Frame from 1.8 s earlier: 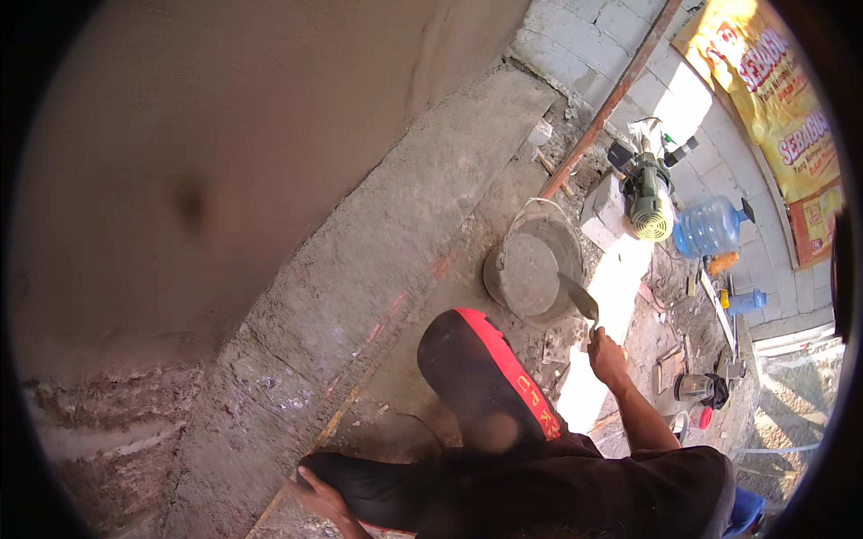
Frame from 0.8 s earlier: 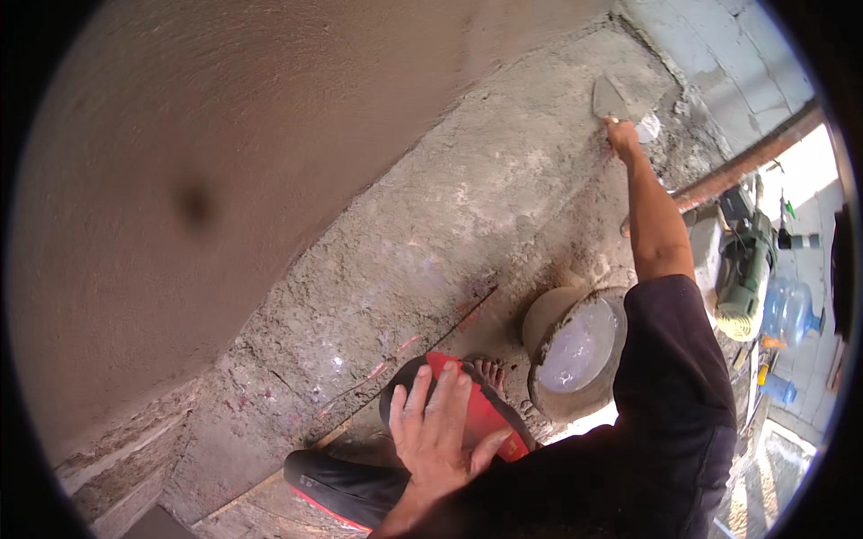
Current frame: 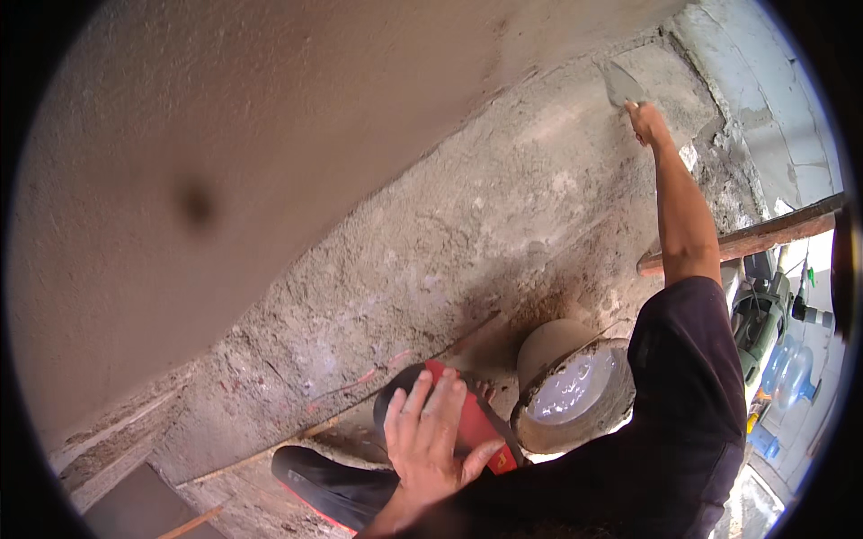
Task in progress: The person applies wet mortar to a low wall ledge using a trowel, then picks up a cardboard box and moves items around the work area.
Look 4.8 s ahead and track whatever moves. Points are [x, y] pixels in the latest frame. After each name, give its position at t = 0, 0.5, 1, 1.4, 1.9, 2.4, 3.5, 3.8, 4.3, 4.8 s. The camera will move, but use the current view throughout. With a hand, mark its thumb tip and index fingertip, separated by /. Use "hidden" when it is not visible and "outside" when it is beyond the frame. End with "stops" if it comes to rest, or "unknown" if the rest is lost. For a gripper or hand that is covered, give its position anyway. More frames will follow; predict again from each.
steel trowel with pale handle: [624, 92] [504, 203] [499, 193] [611, 131] [558, 158] [525, 175] [515, 216] [504, 181] [468, 194] [444, 227]
left hand: [504, 436]/[456, 383] [505, 464]/[459, 406] [467, 484]/[419, 436] [393, 516]/[348, 468] [331, 458]/[318, 432] [251, 436]/[230, 412] [256, 423]/[249, 403] [256, 410]/[246, 389] [249, 413]/[237, 392] [243, 417]/[232, 395]
right hand: [620, 99]/[630, 120] [529, 235]/[536, 210] [512, 230]/[523, 218] [608, 166]/[622, 164] [583, 197]/[595, 188] [523, 210]/[537, 209] [507, 253]/[525, 250] [498, 211]/[516, 204] [467, 221]/[484, 214] [457, 263]/[471, 247]

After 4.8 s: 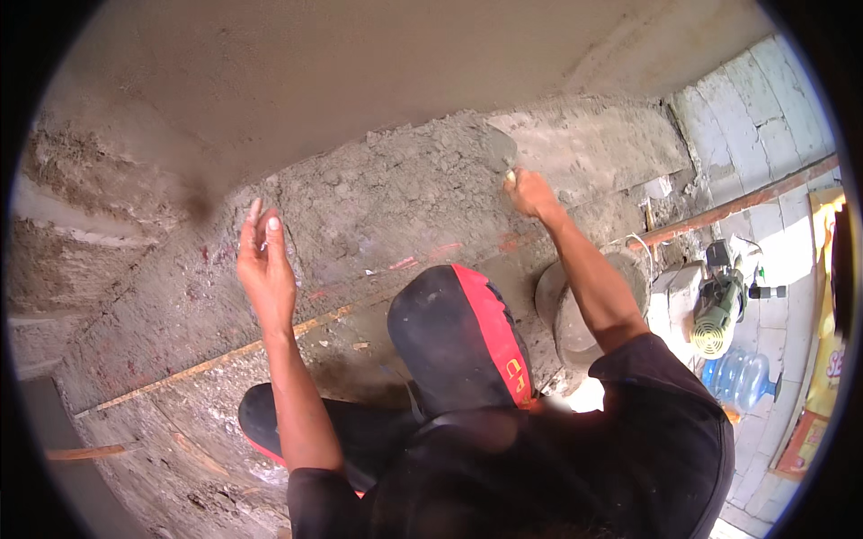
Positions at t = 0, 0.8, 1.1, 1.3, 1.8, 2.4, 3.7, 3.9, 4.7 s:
steel trowel with pale handle: [503, 154] [457, 167] [452, 163] [494, 179] [635, 316] [482, 184] [634, 286] [641, 279] [455, 164]
left hand: [275, 221]/[262, 205] [242, 242]/[230, 224] [242, 263]/[229, 243] [251, 259]/[241, 238] [240, 252]/[246, 231] [253, 398]/[252, 334] [290, 297]/[279, 277] [274, 299]/[260, 279] [276, 437]/[241, 432]
right hand: [507, 182]/[516, 178] [424, 181]/[432, 185] [437, 176]/[442, 181] [490, 198]/[493, 207] [621, 356]/[637, 351] [489, 227]/[500, 217] [615, 341]/[623, 336] [619, 334]/[634, 324] [450, 188]/[457, 190]

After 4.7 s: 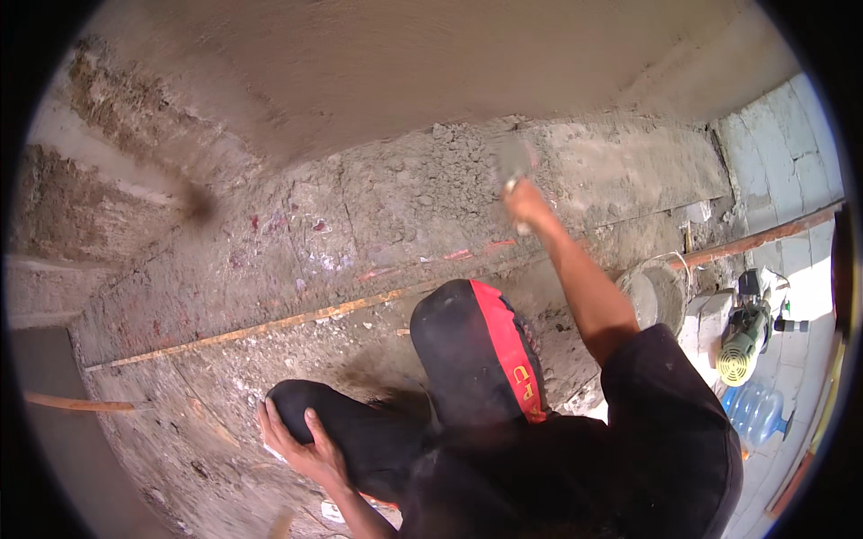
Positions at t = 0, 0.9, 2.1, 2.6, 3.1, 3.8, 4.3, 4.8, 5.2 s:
steel trowel with pale handle: [512, 166] [490, 240] [666, 317] [579, 255] [427, 214] [481, 255] [465, 220] [418, 191] [405, 197]
left hand: [308, 411]/[271, 401] [308, 427]/[268, 420] [318, 248]/[304, 227] [283, 273]/[262, 245] [305, 431]/[269, 419] [296, 408]/[263, 398] [295, 414]/[262, 405] [299, 411]/[264, 403] [302, 410]/[268, 400]
right hand: [507, 189]/[512, 191] [522, 238]/[530, 221] [657, 346]/[656, 360] [598, 283]/[608, 287] [456, 210]/[473, 202] [523, 252]/[542, 242] [495, 219]/[513, 207] [446, 188]/[469, 179] [425, 187]/[447, 178]

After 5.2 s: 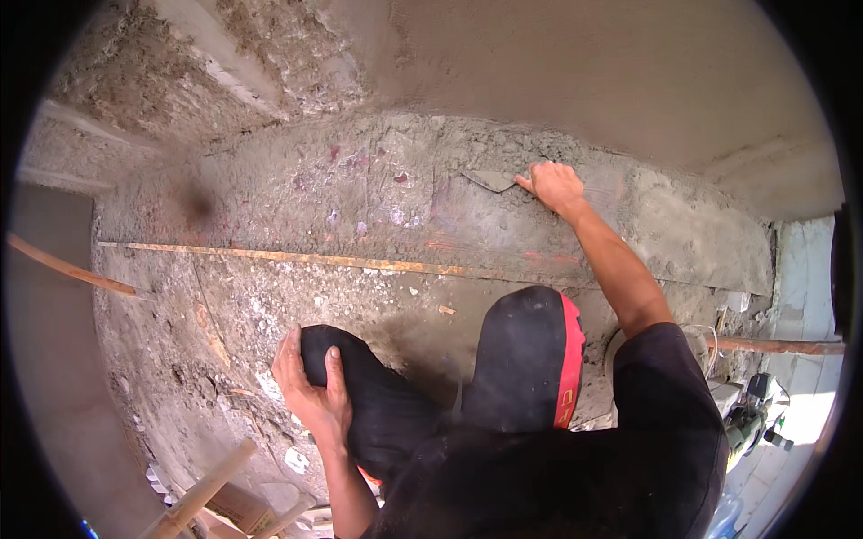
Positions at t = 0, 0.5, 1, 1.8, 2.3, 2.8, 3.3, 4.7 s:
steel trowel with pale handle: [495, 182] [451, 200] [358, 181] [301, 187] [376, 231] [236, 265] [251, 223] [255, 203]
left hand: [330, 351]/[298, 328] [319, 363]/[286, 345] [462, 235]/[425, 163] [394, 201]/[371, 159] [389, 209]/[363, 164] [366, 217]/[331, 170] [281, 263]/[241, 213] [249, 262]/[233, 218]
right hand: [519, 179]/[539, 179] [459, 206]/[467, 220] [365, 182]/[380, 174] [325, 201]/[335, 182] [411, 239]/[413, 226] [265, 252]/[264, 235] [269, 225]/[277, 213] [256, 218]/[262, 222]

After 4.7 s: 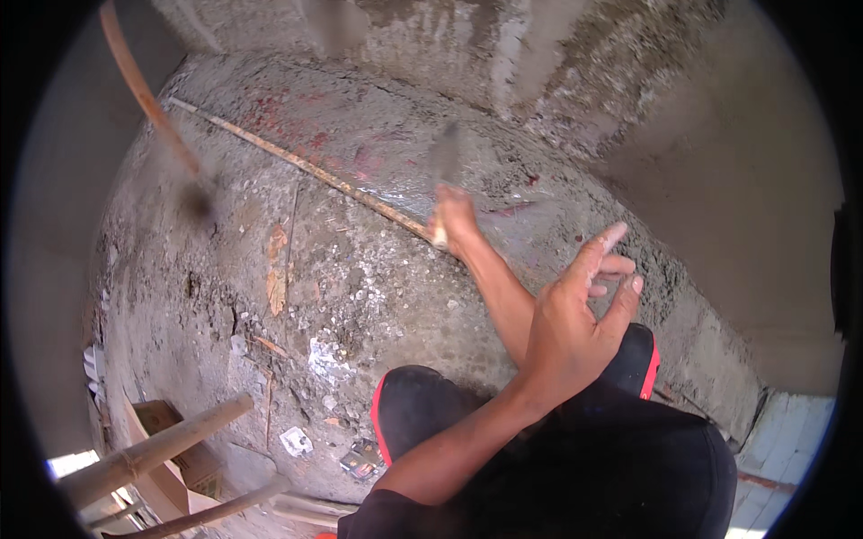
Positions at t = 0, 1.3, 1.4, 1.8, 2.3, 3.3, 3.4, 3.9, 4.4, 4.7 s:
steel trowel with pale handle: [444, 170] [482, 153] [502, 165] [470, 218] [521, 264] [606, 294] [614, 315] [598, 277] [619, 318] [663, 322]
left hand: [633, 283]/[613, 225] [694, 330]/[691, 279] [694, 323]/[691, 273] [692, 319]/[689, 272] [711, 334]/[712, 292] [720, 383]/[732, 342] [723, 413]/[741, 371] [699, 427]/[719, 400] [698, 443]/[720, 419] [691, 428]/[713, 404]
right hand: [437, 185]/[436, 191] [482, 168]/[480, 177] [503, 177]/[499, 184] [474, 243]/[469, 245] [533, 276]/[527, 281] [628, 310]/[620, 319] [636, 328]/[630, 335] [616, 291]/[617, 292] [629, 344]/[633, 346] [669, 358]/[669, 360]

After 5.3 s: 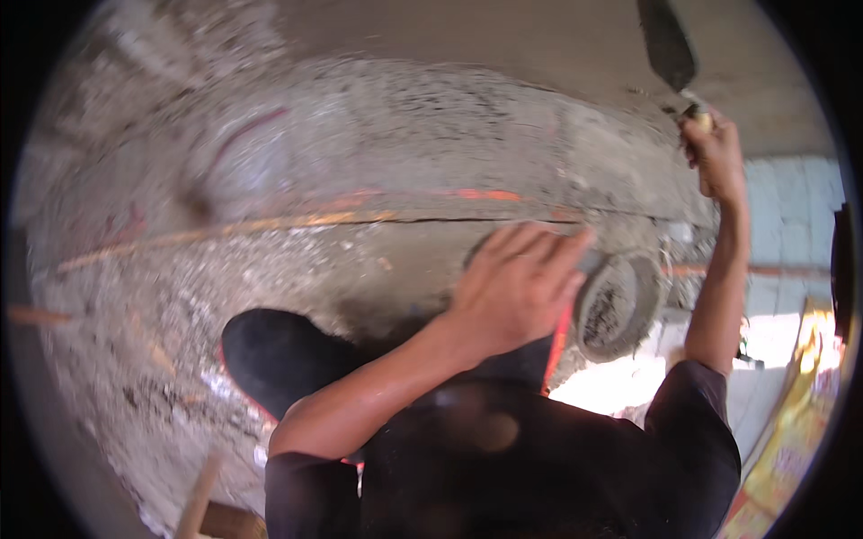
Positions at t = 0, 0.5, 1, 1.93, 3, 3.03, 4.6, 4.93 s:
steel trowel with pale handle: [673, 61] [89, 190] [334, 171] [411, 122] [434, 131] [432, 135] [430, 152] [403, 155]
left hand: [574, 276]/[586, 232] [565, 294]/[572, 256] [545, 281]/[546, 231] [502, 262]/[494, 201] [502, 262]/[495, 205] [500, 262]/[492, 204] [532, 280]/[537, 223] [506, 275]/[503, 217]
right hand: [683, 117]/[682, 122] [154, 186]/[178, 159] [367, 188]/[382, 192] [421, 150]/[424, 159] [459, 145]/[471, 135] [458, 147]/[471, 136] [452, 182]/[452, 198] [409, 165]/[409, 169]

